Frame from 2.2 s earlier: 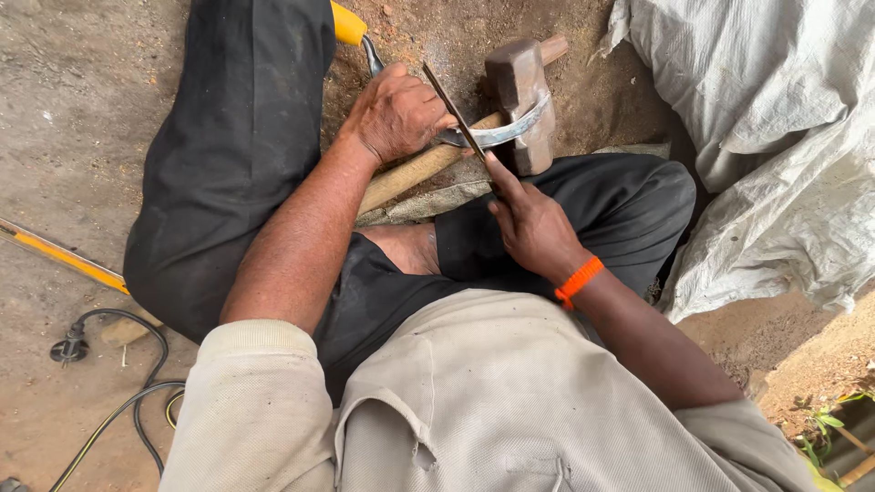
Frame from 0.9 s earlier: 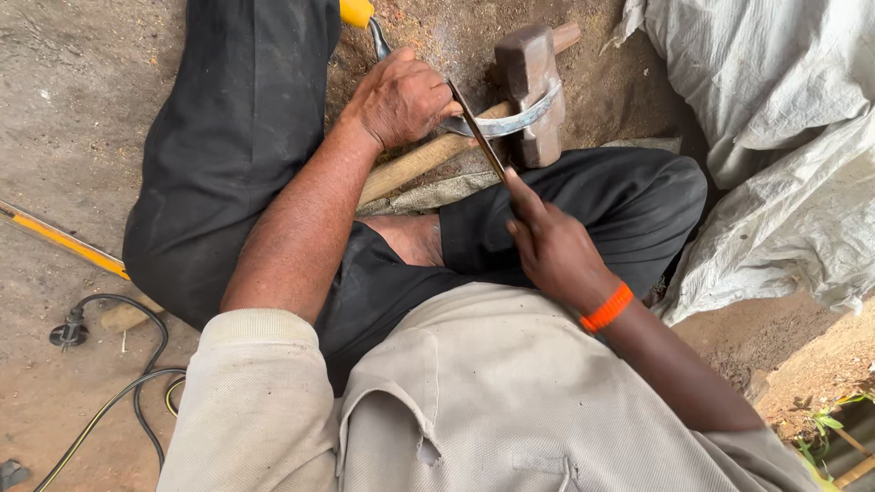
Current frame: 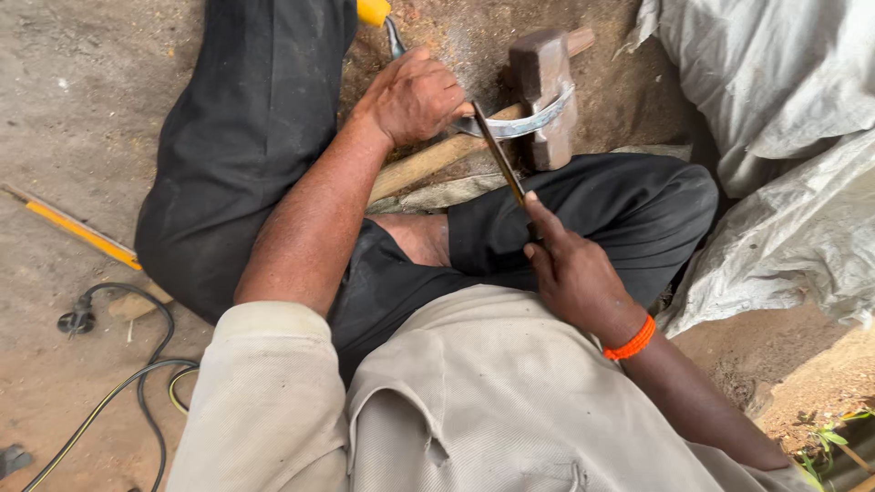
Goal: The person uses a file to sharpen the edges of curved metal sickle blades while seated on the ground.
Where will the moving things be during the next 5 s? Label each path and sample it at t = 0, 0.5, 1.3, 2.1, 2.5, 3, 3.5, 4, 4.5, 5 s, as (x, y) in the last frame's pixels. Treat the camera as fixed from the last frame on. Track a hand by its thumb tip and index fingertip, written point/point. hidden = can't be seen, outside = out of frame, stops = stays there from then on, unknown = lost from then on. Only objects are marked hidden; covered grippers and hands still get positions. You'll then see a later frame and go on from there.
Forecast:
metal hand file with dark handle: (511, 178) (537, 152) (484, 106) (475, 106) (469, 105) (476, 131) (510, 178) (518, 167) (538, 172) (525, 157)
left hand: (468, 108)/(446, 103) (481, 106)/(455, 104) (477, 111)/(453, 106) (475, 113)/(455, 108) (475, 118)/(451, 113) (465, 118)/(440, 114) (467, 116)/(442, 111) (472, 118)/(448, 116) (481, 112)/(452, 113) (482, 120)/(456, 117)
right hand: (524, 235)/(527, 179) (562, 215)/(566, 156) (517, 181)/(514, 132) (502, 179)/(500, 128) (499, 179)/(495, 129) (506, 200)/(505, 146) (528, 240)/(529, 183) (532, 229)/(532, 173) (572, 239)/(566, 179) (547, 221)/(543, 168)

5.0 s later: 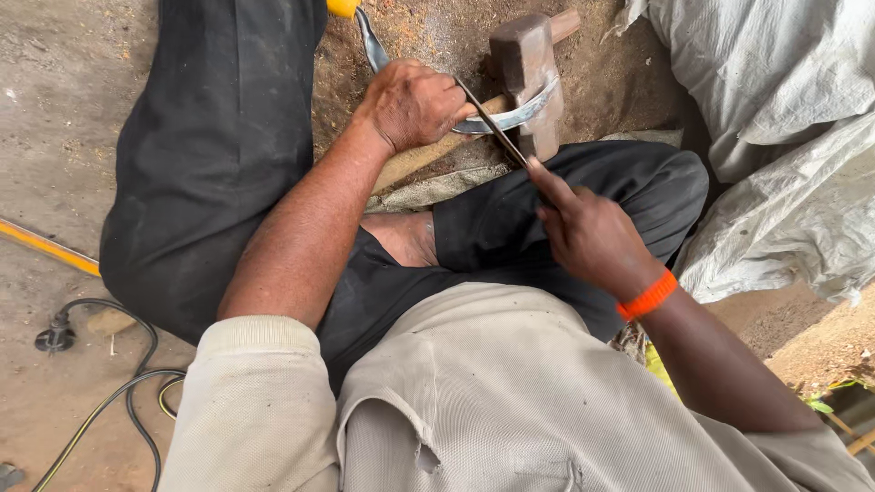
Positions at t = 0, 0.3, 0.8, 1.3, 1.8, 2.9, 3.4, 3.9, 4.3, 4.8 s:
metal hand file with dark handle: (509, 145) (513, 159) (517, 158) (472, 119) (472, 116) (517, 160) (515, 112) (580, 155) (570, 122) (622, 59)
curved sickle with yellow handle: (459, 126) (455, 125) (461, 127) (450, 126) (452, 127) (449, 125) (446, 129) (411, 140) stops
left hand: (464, 109)/(437, 108) (464, 106)/(438, 105) (462, 109)/(436, 109) (462, 113)/(438, 110) (460, 111)/(436, 106) (461, 100)/(432, 99) (454, 113)/(436, 108) (213, 137)/(184, 114) (298, 217)/(227, 167) (683, 419)/(713, 379)
right hand: (534, 209)/(528, 155) (542, 225)/(536, 165) (544, 226)/(536, 167) (513, 197)/(507, 141) (508, 193)/(504, 138) (549, 217)/(540, 161) (524, 209)/(545, 134) (545, 156)/(569, 123) (533, 135)/(546, 110) (553, 135)/(562, 103)

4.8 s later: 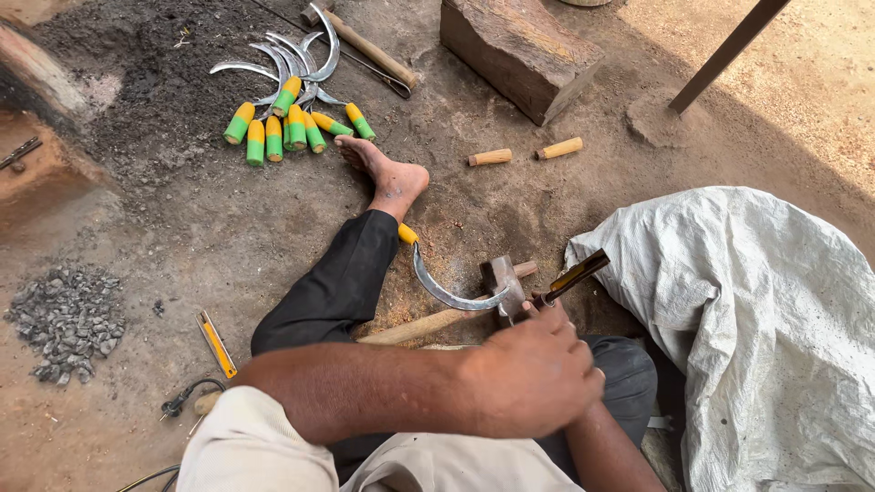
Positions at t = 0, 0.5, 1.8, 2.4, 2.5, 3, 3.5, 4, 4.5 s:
metal hand file with dark handle: (567, 280) (608, 303) (600, 295) (571, 312) (583, 307) (511, 341) (506, 345) (476, 308) (476, 315)
curved sickle with yellow handle: (437, 291) (437, 291) (437, 291) (437, 291) (437, 291) (471, 332) stops
left hand: (562, 410)/(571, 380) (491, 243)/(468, 208) (307, 300)/(286, 285) (415, 287)/(407, 259) (432, 317)/(432, 285) (478, 320)/(460, 320) stops
right hand: (534, 320)/(539, 304) (513, 329)/(519, 318) (555, 312)/(564, 303) (538, 334)/(548, 329) (545, 338)/(554, 329) (533, 388)/(537, 348) (530, 394)/(525, 354) (507, 361)/(501, 328) (501, 366)/(496, 330)

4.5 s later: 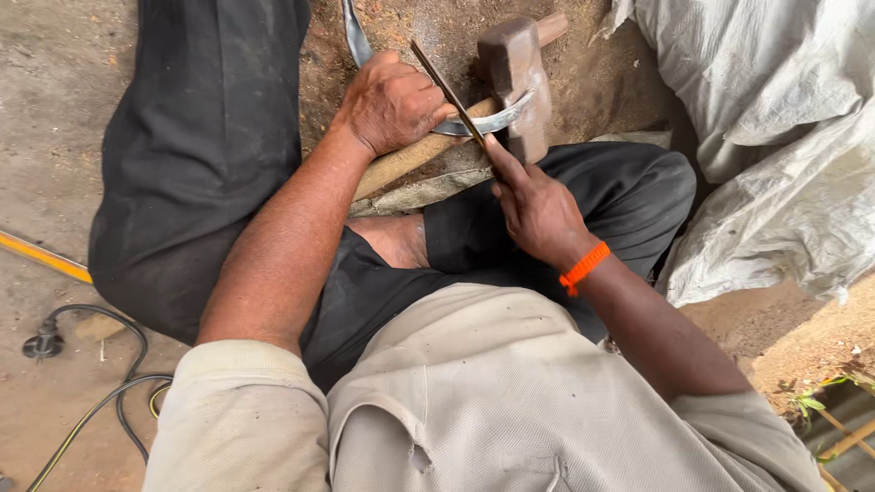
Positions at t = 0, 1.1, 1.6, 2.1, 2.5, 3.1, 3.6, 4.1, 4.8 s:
metal hand file with dark handle: (461, 112) (449, 108) (446, 111) (486, 107) (442, 97) (440, 106) (440, 104) (443, 105) (441, 93)
curved sickle with yellow handle: (443, 126) (433, 126) (429, 123) (404, 108) (356, 83) stops
left hand: (454, 109)/(430, 107) (447, 109)/(423, 105) (438, 105)/(414, 104) (386, 70)/(375, 38) outside outside outside unknown
right hand: (501, 193)/(496, 140) (492, 193)/(488, 143) (479, 175)/(474, 120) (501, 181)/(508, 126) (461, 149)/(451, 139) (453, 148)/(444, 139) (454, 151)/(446, 134) (457, 150)/(449, 134) (460, 148)/(452, 130)

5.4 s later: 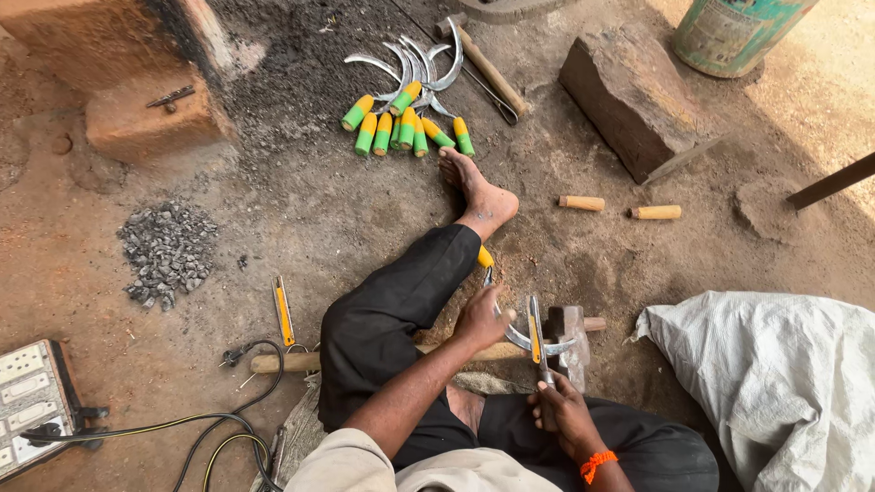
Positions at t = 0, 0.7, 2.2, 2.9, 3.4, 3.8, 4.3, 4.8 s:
metal hand file with dark handle: (539, 344) (540, 389) (548, 380) (529, 334) (555, 373) (537, 338) (551, 372) (555, 378)
curved sickle with yellow handle: (510, 331) (505, 361) (517, 352) (515, 353) (518, 349) stops
left hand: (513, 319)/(503, 288) (500, 353)/(501, 337) (529, 346)/(511, 332) (527, 347)/(508, 333) (532, 339)/(514, 332) (533, 345)/(519, 338) stops
right hand: (542, 383)/(539, 371) (545, 433)/(546, 412) (557, 434)/(565, 397) (541, 379)/(549, 346) (569, 422)/(573, 386) (550, 393)/(554, 358) (559, 421)/(563, 382) (560, 426)/(565, 387)

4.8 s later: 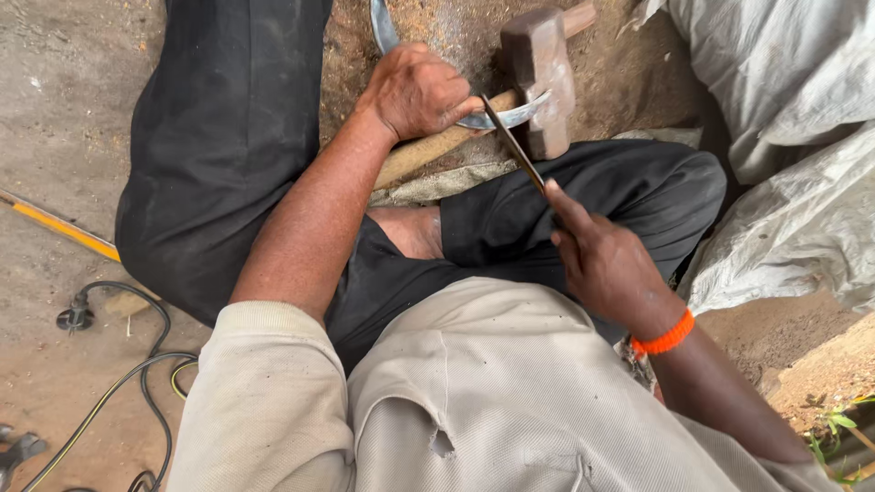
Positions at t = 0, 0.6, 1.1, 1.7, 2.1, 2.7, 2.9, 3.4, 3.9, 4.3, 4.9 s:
metal hand file with dark handle: (524, 163) (474, 107) (494, 143) (477, 125) (487, 139) (529, 149) (485, 97) (487, 99) (509, 133) (511, 137) (479, 96)
right hand: (545, 226)/(542, 172) (511, 188)/(507, 135) (522, 212)/(519, 159) (511, 205)/(507, 152) (521, 210)/(520, 157) (564, 215)/(557, 157) (537, 184)/(531, 132) (521, 174)/(516, 121) (536, 203)/(533, 148) (537, 204)/(535, 149) (516, 182)/(514, 127)

